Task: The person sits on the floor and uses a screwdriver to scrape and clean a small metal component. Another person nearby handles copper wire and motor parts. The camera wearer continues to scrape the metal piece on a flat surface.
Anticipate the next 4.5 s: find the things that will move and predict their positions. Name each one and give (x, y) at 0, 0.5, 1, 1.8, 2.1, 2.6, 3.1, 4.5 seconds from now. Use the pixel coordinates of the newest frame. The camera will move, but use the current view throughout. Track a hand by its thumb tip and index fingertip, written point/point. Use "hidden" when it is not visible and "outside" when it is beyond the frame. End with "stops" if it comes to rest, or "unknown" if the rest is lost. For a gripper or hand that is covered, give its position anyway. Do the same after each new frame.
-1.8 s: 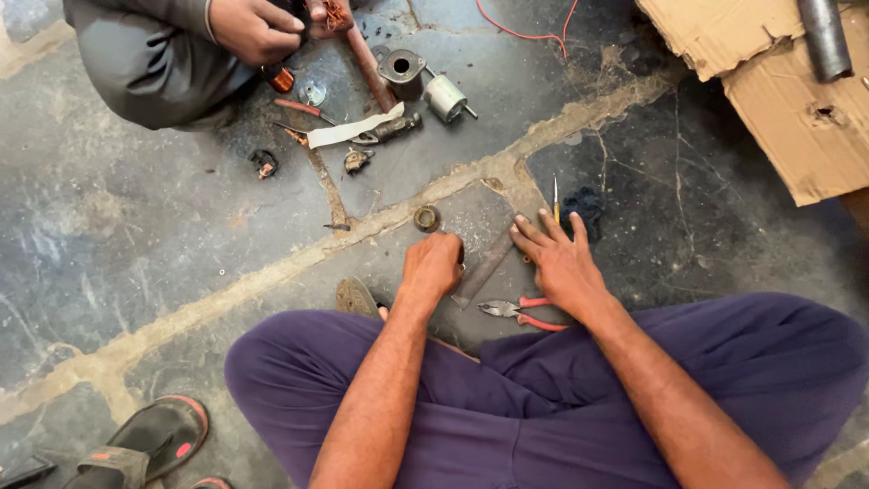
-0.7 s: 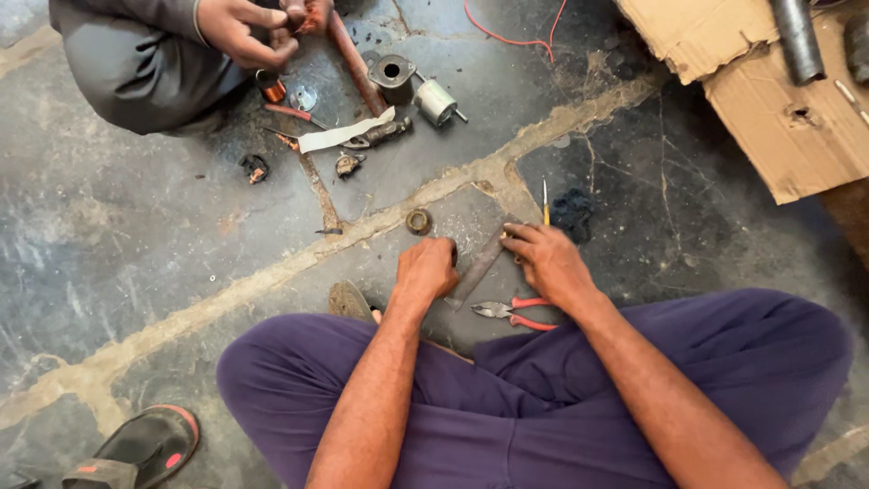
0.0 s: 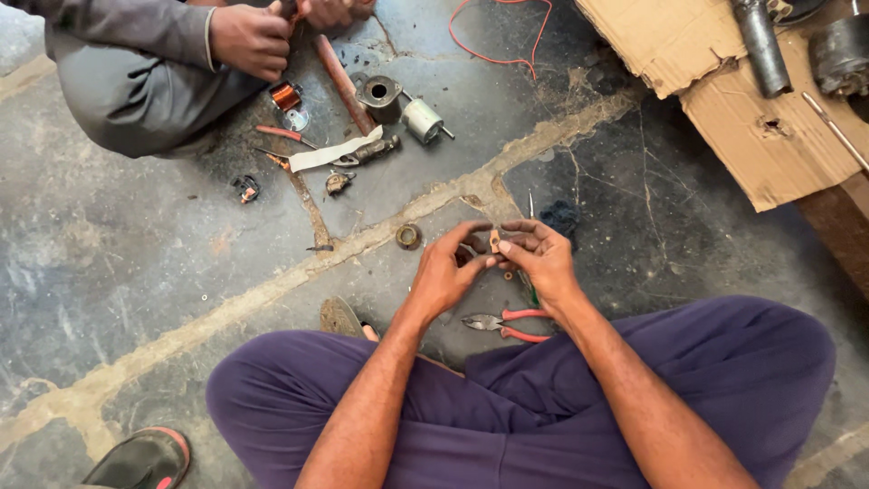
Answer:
green-handled screwdriver: (531, 211) (530, 243) (532, 255) (503, 275) (507, 276) (524, 279) (528, 290) (515, 292)
small copper contact piece: (494, 242) (473, 265) (478, 263) (477, 267) (476, 267) (476, 273) (475, 278) (475, 269)
left hand: (489, 263)/(484, 227) (477, 270)/(479, 242) (480, 277)/(473, 245) (480, 276)/(475, 256) (478, 276)/(476, 257) (464, 273)/(476, 246) (471, 275)/(470, 255) (467, 267)/(474, 257)
right hand: (502, 246)/(503, 229) (522, 277)/(549, 251) (543, 283)/(540, 257) (514, 315)/(507, 287) (528, 310)/(518, 289) (525, 294)/(536, 276) (505, 277)/(507, 267) (486, 285)/(485, 274)

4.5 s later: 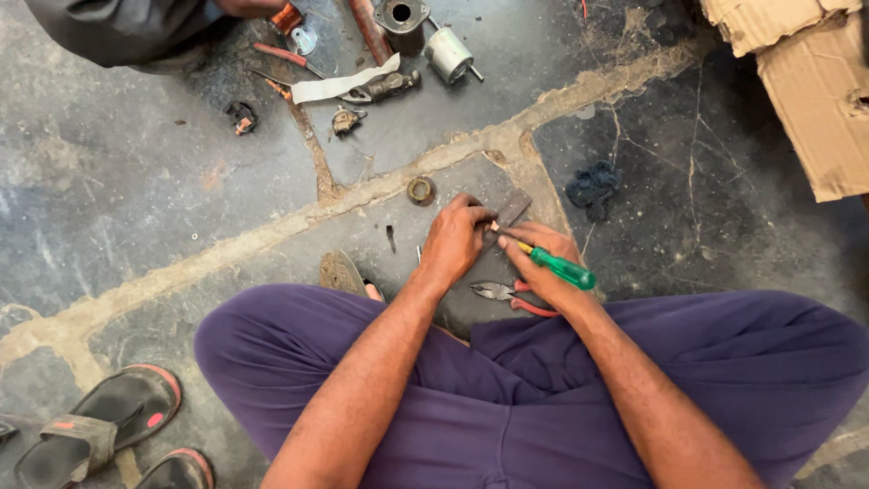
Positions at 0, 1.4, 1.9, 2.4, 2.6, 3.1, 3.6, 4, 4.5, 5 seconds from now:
green-handled screwdriver: (546, 259) (557, 245) (565, 240) (550, 248) (548, 250) (550, 245) (545, 244) (544, 243) (543, 248) (539, 255)
right hand: (504, 246)/(504, 234) (513, 228)/(515, 221) (518, 225)/(519, 220) (509, 233)/(510, 220) (506, 234)/(506, 221) (508, 232)/(507, 220) (506, 233)/(505, 221) (505, 233)/(503, 221) (506, 231)/(506, 220) (499, 242)/(499, 224)

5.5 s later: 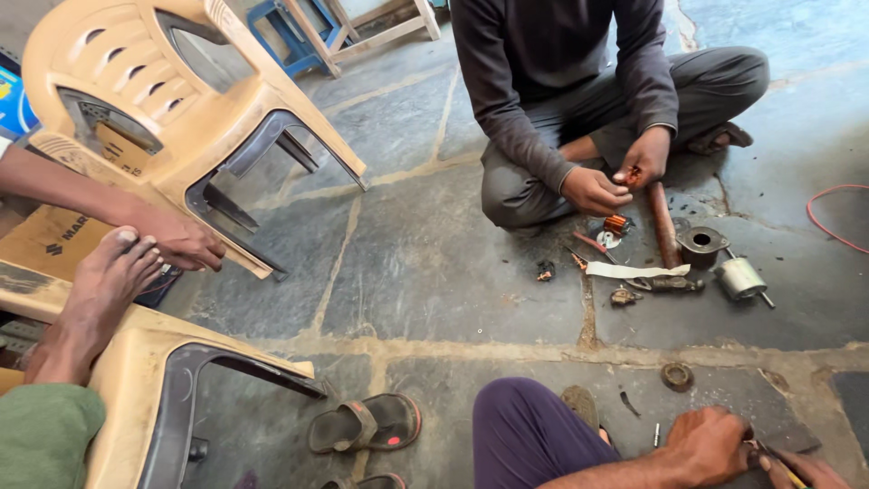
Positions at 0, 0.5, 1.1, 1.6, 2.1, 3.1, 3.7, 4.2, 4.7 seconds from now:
green-handled screwdriver: (787, 473) (802, 482) outside outside outside outside outside outside outside
small copper contact piece: (751, 444) (755, 440) (750, 437) (745, 435) (737, 430) (748, 438) (748, 438) (743, 438) (735, 437)
left hand: (755, 452)/(742, 443) (750, 446)/(744, 438) (751, 465)/(753, 454) (736, 434)/(734, 425) (736, 435)/(734, 426) (741, 433)/(733, 428) (740, 443)/(756, 422) (742, 443)/(741, 421) (742, 435)/(723, 422)
right hand: (741, 429)/(747, 413) (762, 451)/(770, 430) outside/(800, 475) (768, 454)/(773, 445) (756, 445)/(762, 436) (793, 447)/(798, 446) (771, 462)/(775, 446) (772, 464)/(770, 453) (782, 459)/(784, 446)

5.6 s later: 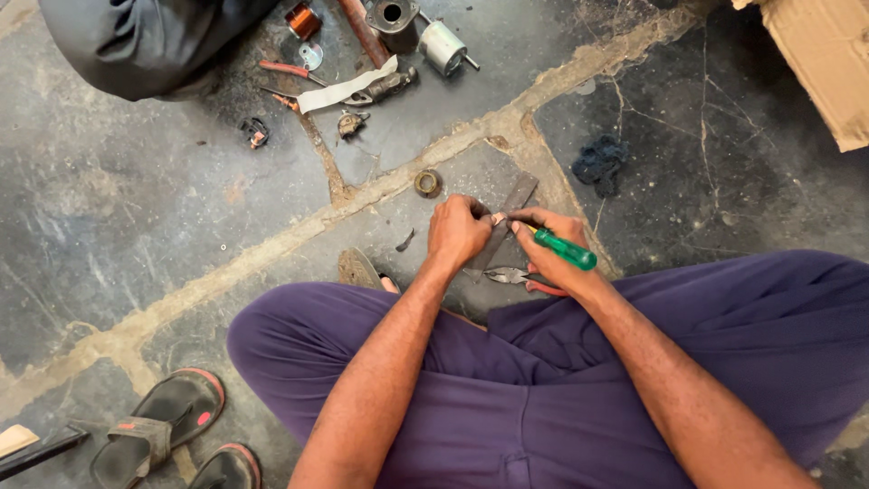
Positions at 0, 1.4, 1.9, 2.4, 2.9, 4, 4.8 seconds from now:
green-handled screwdriver: (553, 243) (559, 238) (561, 235) (549, 241) (556, 235) (563, 227) (560, 237)
right hand: (514, 227)/(508, 217) (517, 221)/(513, 213) (521, 220)/(518, 212) (514, 231)/(508, 225) (518, 216)/(515, 210) (528, 212)/(523, 207) (528, 214)/(528, 207)

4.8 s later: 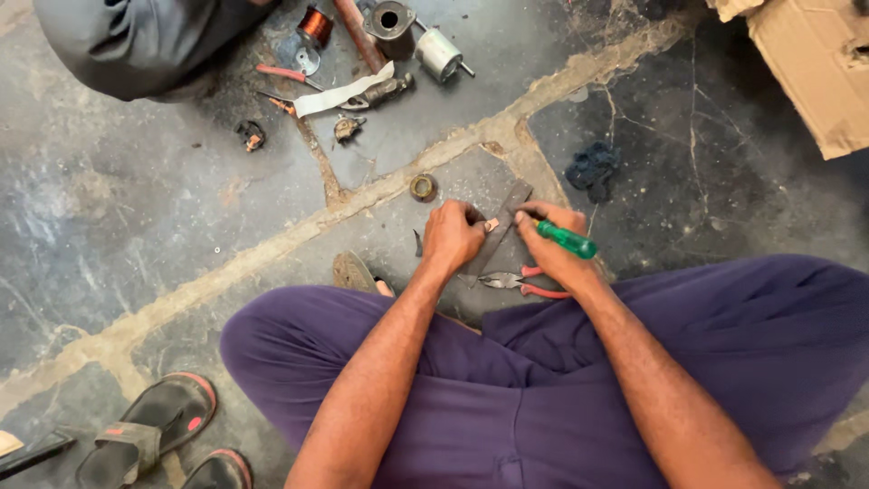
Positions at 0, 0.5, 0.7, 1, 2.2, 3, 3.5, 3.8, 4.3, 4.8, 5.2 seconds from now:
green-handled screwdriver: (557, 235) (579, 223) (543, 232) (554, 201) stops
small copper contact piece: (490, 224) (493, 215) (492, 179) (508, 182) (550, 179) (508, 212) (495, 223) (512, 210) (504, 213) hidden hidden
flat metal file: (498, 227) (498, 227) (498, 227) (498, 227) (505, 215) (503, 206) (498, 209) (500, 211) hidden hidden hidden
left hand: (489, 220)/(481, 217) (493, 210)/(478, 210) (483, 181)/(485, 183) (493, 182)/(495, 188) (498, 248)/(469, 224) (502, 224)/(493, 199) (492, 183)/(477, 235) (492, 183)/(473, 233) (472, 206)/(472, 231) outside outside
right hand: (525, 213)/(525, 205) (555, 192)/(557, 177) (554, 220)/(545, 203) (542, 208)/(544, 177) (555, 186)/(550, 176) (516, 225)/(510, 206) (506, 236)/(499, 218) (515, 217)/(513, 196) (509, 222)/(509, 199) (490, 212)/(493, 199) (472, 220)/(475, 209)

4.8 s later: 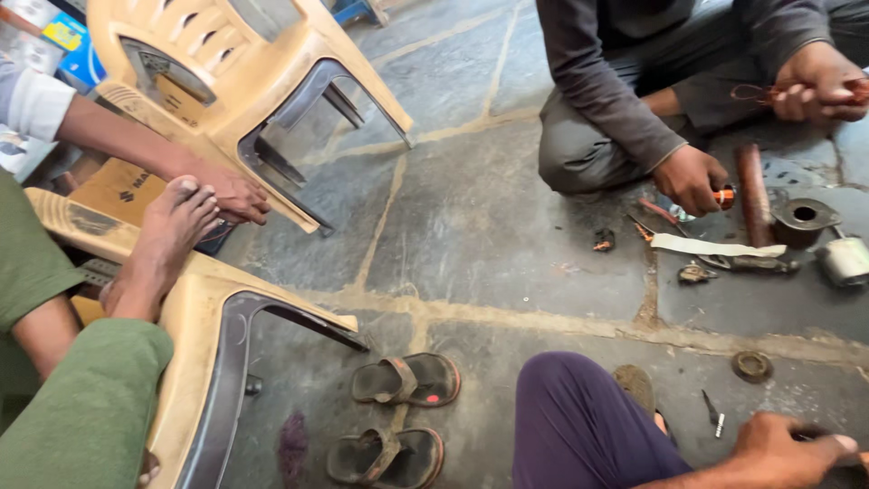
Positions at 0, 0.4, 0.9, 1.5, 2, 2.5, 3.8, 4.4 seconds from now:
small copper contact piece: hidden hidden hidden hidden (800, 442) (781, 437) (841, 430) (810, 434)
left hand: (323, 205)/(347, 219) (228, 227)/(254, 232) (316, 217)/(337, 221) (751, 418)/(764, 412) (761, 423)/(778, 415) (763, 417)/(780, 411) (769, 410)/(786, 405) (771, 412)/(786, 407)
right hand: (777, 417)/(787, 405) (743, 410)/(752, 402) (769, 428)/(778, 424) (806, 448)/(813, 440) (814, 454)/(818, 443) (787, 447)/(787, 431) (848, 441)/(848, 412) (826, 435)/(838, 441)

